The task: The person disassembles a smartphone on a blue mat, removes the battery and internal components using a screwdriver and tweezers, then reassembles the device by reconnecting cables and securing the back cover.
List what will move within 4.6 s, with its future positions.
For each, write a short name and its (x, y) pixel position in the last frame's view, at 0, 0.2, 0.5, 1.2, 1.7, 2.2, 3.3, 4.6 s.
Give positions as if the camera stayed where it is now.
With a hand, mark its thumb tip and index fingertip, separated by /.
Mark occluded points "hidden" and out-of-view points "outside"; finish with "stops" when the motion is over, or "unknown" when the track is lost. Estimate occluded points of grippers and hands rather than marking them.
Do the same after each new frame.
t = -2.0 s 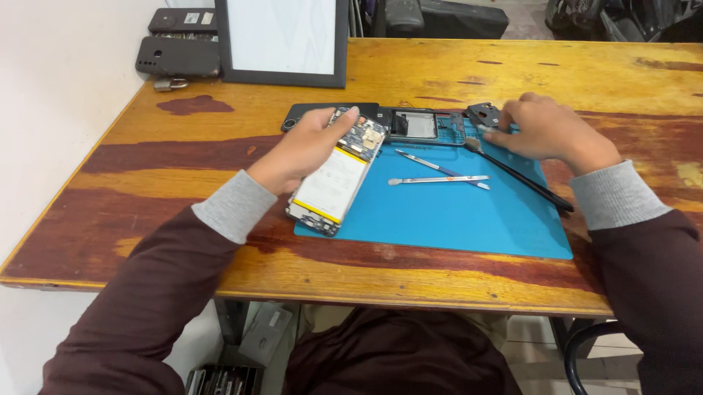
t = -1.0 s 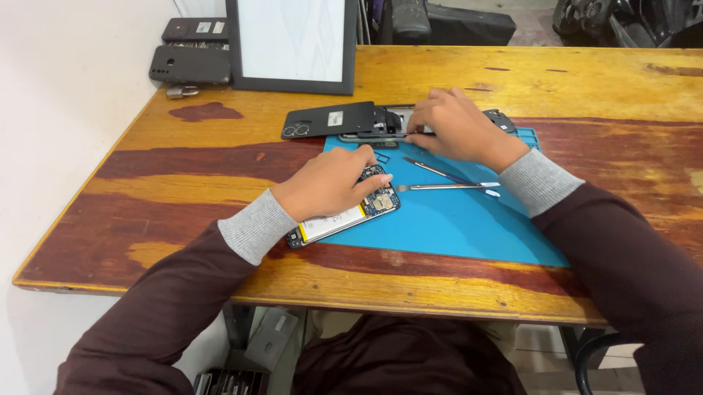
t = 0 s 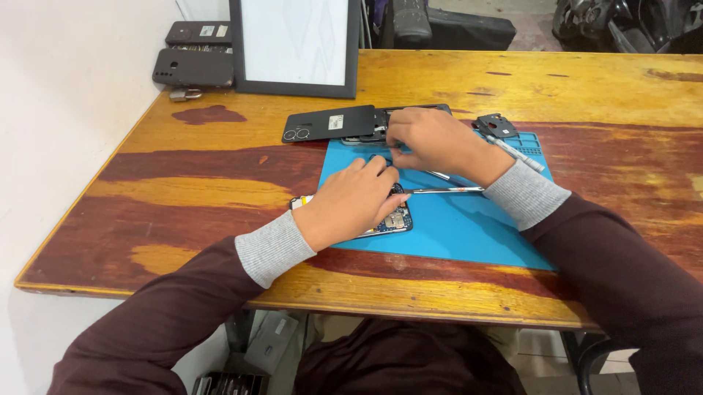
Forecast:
white battery with yellow edges: (312, 204) (308, 201) (310, 203) (341, 215) stops
black back cover with white sticker: (328, 124) (328, 124) (328, 124) (323, 118) (299, 122) (336, 121) (339, 107) (387, 131)
black plastic midframe: (401, 118) (402, 117) (412, 117) (387, 119) (387, 119) (387, 119) (407, 126) (422, 127)
small black speaker module: hidden hidden hidden (384, 133) (397, 107) (385, 119) (417, 130) (447, 142)
left hand: (405, 202)/(390, 181) (403, 202)/(388, 183) (408, 207)/(391, 188) (371, 145)/(356, 136) (385, 157)/(375, 137) (340, 140)/(338, 110) (349, 123)/(347, 92) (393, 163)/(388, 116)
right hand: (397, 159)/(400, 149) (377, 143)/(373, 137) (359, 150)/(355, 145) (400, 130)/(398, 124) (391, 114)/(379, 125) (389, 138)/(388, 135) (438, 130)/(441, 151) (468, 138)/(450, 143)

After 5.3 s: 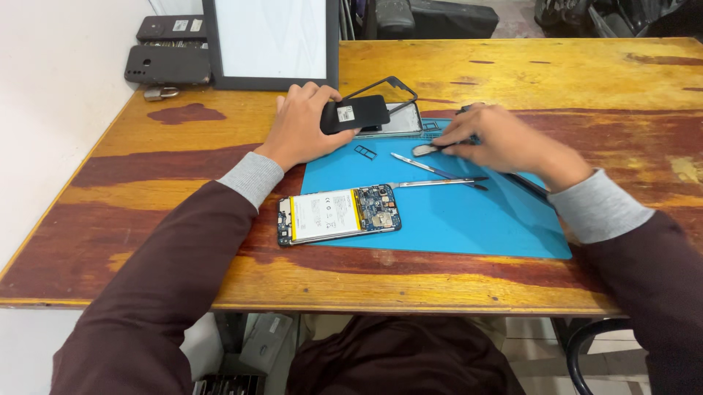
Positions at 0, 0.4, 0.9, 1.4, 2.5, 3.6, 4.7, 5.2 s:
opened smartphone chassis: (338, 214) (338, 214) (338, 214) (338, 214) (336, 214) (353, 161) (343, 204) (343, 209)
white battery with yellow edges: (326, 214) (326, 214) (326, 214) (326, 214) (322, 216) (345, 174) (330, 208) (330, 212)
black back cover with white sticker: (344, 114) (346, 108) (352, 105) (361, 115) (355, 119) stops
small black speaker module: (429, 148) (438, 133) (423, 147) stops
metal pry tool with blue grip: (438, 171) (438, 171) (438, 171) (438, 171) (438, 171) (438, 171) (437, 173) (451, 134)
left hand: (352, 135)/(338, 103) (364, 136)/(340, 95) (378, 127)/(348, 93) (388, 136)/(365, 94) (340, 248)/(327, 200) (347, 169)/(391, 153) (372, 213)/(373, 175) (371, 217)/(374, 185)
right hand: (450, 155)/(436, 141) (456, 129)/(453, 127) (444, 137)/(442, 130) (490, 138)/(497, 136) (482, 151)/(499, 147) (474, 152)/(500, 144) (427, 177)/(424, 168) (442, 129)/(446, 122)

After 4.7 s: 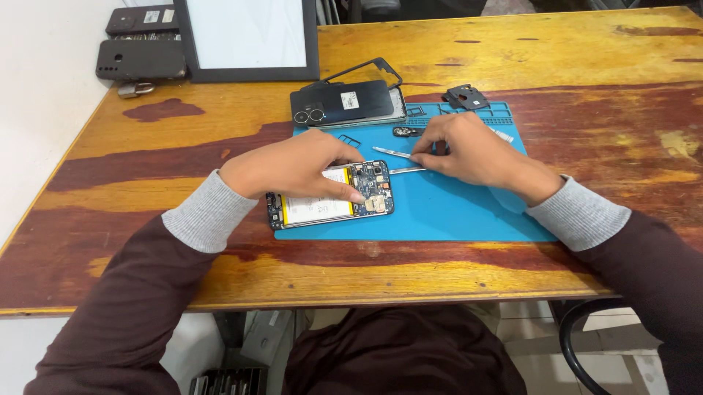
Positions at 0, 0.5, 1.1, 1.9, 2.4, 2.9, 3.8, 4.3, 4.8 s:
metal pry tool with blue grip: (417, 158) (429, 112) (422, 197) (415, 195) (406, 188) (403, 181) (401, 179) (409, 178) (415, 170)
left hand: (360, 203)/(361, 164) (359, 208)/(363, 174) (317, 229)/(337, 173) (323, 234)/(335, 179) (323, 234)/(335, 178) (323, 235)/(335, 178) (326, 236)/(339, 179) (329, 237)/(333, 180) (329, 206)/(335, 169)
right hand: (416, 164)/(414, 155) (428, 114)/(432, 107) (406, 209)/(394, 202) (400, 203)/(398, 195) (402, 195)/(407, 190) (400, 190)/(400, 182) (402, 184)/(403, 181) (396, 194)/(399, 185) (404, 178)/(403, 172)

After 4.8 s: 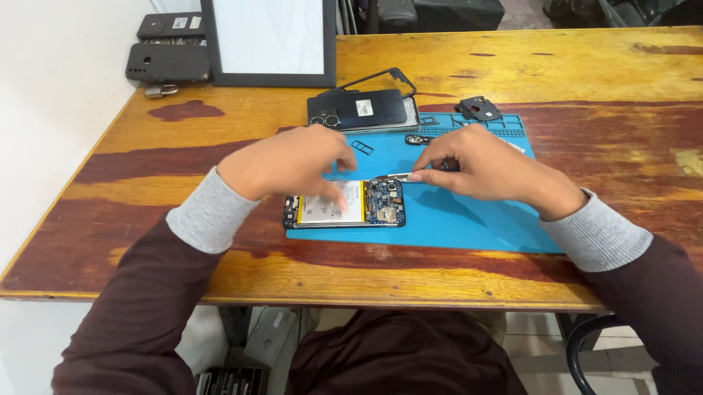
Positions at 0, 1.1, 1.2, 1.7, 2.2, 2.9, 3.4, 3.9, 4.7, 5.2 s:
opened smartphone chassis: (345, 204) (343, 203) (342, 203) (344, 205) (343, 202) (347, 205) (372, 216) (379, 216) (383, 210) (379, 210)
white battery with yellow edges: (332, 204) (327, 202) (325, 203) (334, 186) (326, 147) (331, 155) stops
metal pry tool with blue grip: (428, 173) (366, 216) (364, 218) (381, 202) (458, 131) (458, 146) (492, 143) (467, 138) stops
black cleaning brush: (507, 167) (507, 167) (507, 167) (507, 167) (507, 167) (507, 167) (507, 167) (509, 160) (404, 197) (432, 190)
silver screwdriver: (512, 146) (512, 146) (512, 146) (512, 146) hidden hidden (489, 132) stops
left hand: (342, 207)/(349, 170) (346, 188)/(345, 177) (347, 184)/(345, 175) (342, 222)/(343, 169) (335, 177)/(343, 132) (333, 233)/(346, 182) (364, 255)/(379, 191) (333, 243)/(354, 192) (343, 242)/(361, 187) (327, 246)/(342, 181)
right hand: (418, 181)/(416, 175) (409, 225)/(384, 213) (410, 228)/(385, 212) (422, 212)/(395, 190) (482, 129)/(482, 122) (461, 156)/(459, 141) (500, 146)/(522, 131) (510, 170)/(512, 154) (420, 212)/(403, 201) (447, 198)/(432, 186)

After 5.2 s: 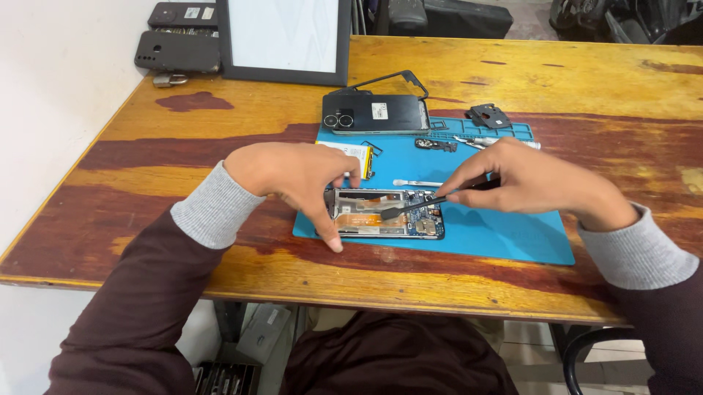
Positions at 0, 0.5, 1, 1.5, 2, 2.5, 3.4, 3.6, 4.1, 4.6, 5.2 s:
opened smartphone chassis: (382, 214) (394, 215) stops
black cleaning brush: (444, 199) (438, 197) (436, 196) (434, 196) (428, 196) (422, 199) (425, 200) (434, 203) (461, 168) (439, 191) (454, 182)
left hand: (330, 249)/(347, 184) (334, 242)/(345, 186) (339, 243)/(350, 187) (339, 243)/(351, 186) (339, 244)/(351, 185) (338, 245)/(348, 188) (338, 244)/(346, 189) (337, 245)/(346, 189) (360, 232)/(358, 210) stops
right hand: (452, 206)/(437, 194) (449, 206)/(434, 194) (447, 203)/(435, 191) (443, 204)/(466, 200) (438, 206)/(456, 205) (434, 211)/(450, 209) (432, 207)/(463, 205) (444, 205)/(477, 200) (468, 164)/(501, 171) (442, 196)/(477, 190) (449, 190)/(482, 183)

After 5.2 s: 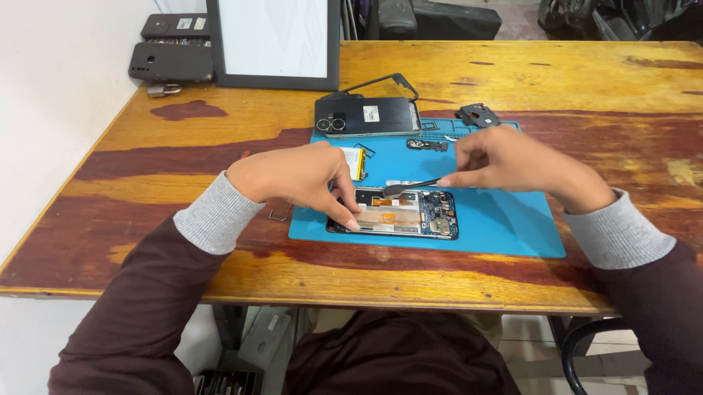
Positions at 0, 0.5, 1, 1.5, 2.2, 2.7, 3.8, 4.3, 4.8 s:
black cleaning brush: (442, 181) (451, 178) (461, 173) (465, 181) (469, 179) (475, 189) (476, 193) (479, 193) (469, 177)
left hand: (351, 234)/(353, 212) (351, 232)/(351, 214) (354, 231)/(352, 214) (353, 231)/(351, 213) (383, 225)/(363, 208) (407, 243)/(420, 214) (395, 245)/(399, 224) (401, 240)/(419, 207) (403, 243)/(403, 221)
right hand: (441, 189)/(473, 181) (451, 185)/(478, 176) (457, 170)/(490, 173) (463, 186)/(483, 185) (469, 184)/(497, 181) (477, 191)/(509, 187) (480, 194)/(511, 188) (483, 194)/(516, 187) (478, 178)/(507, 174)

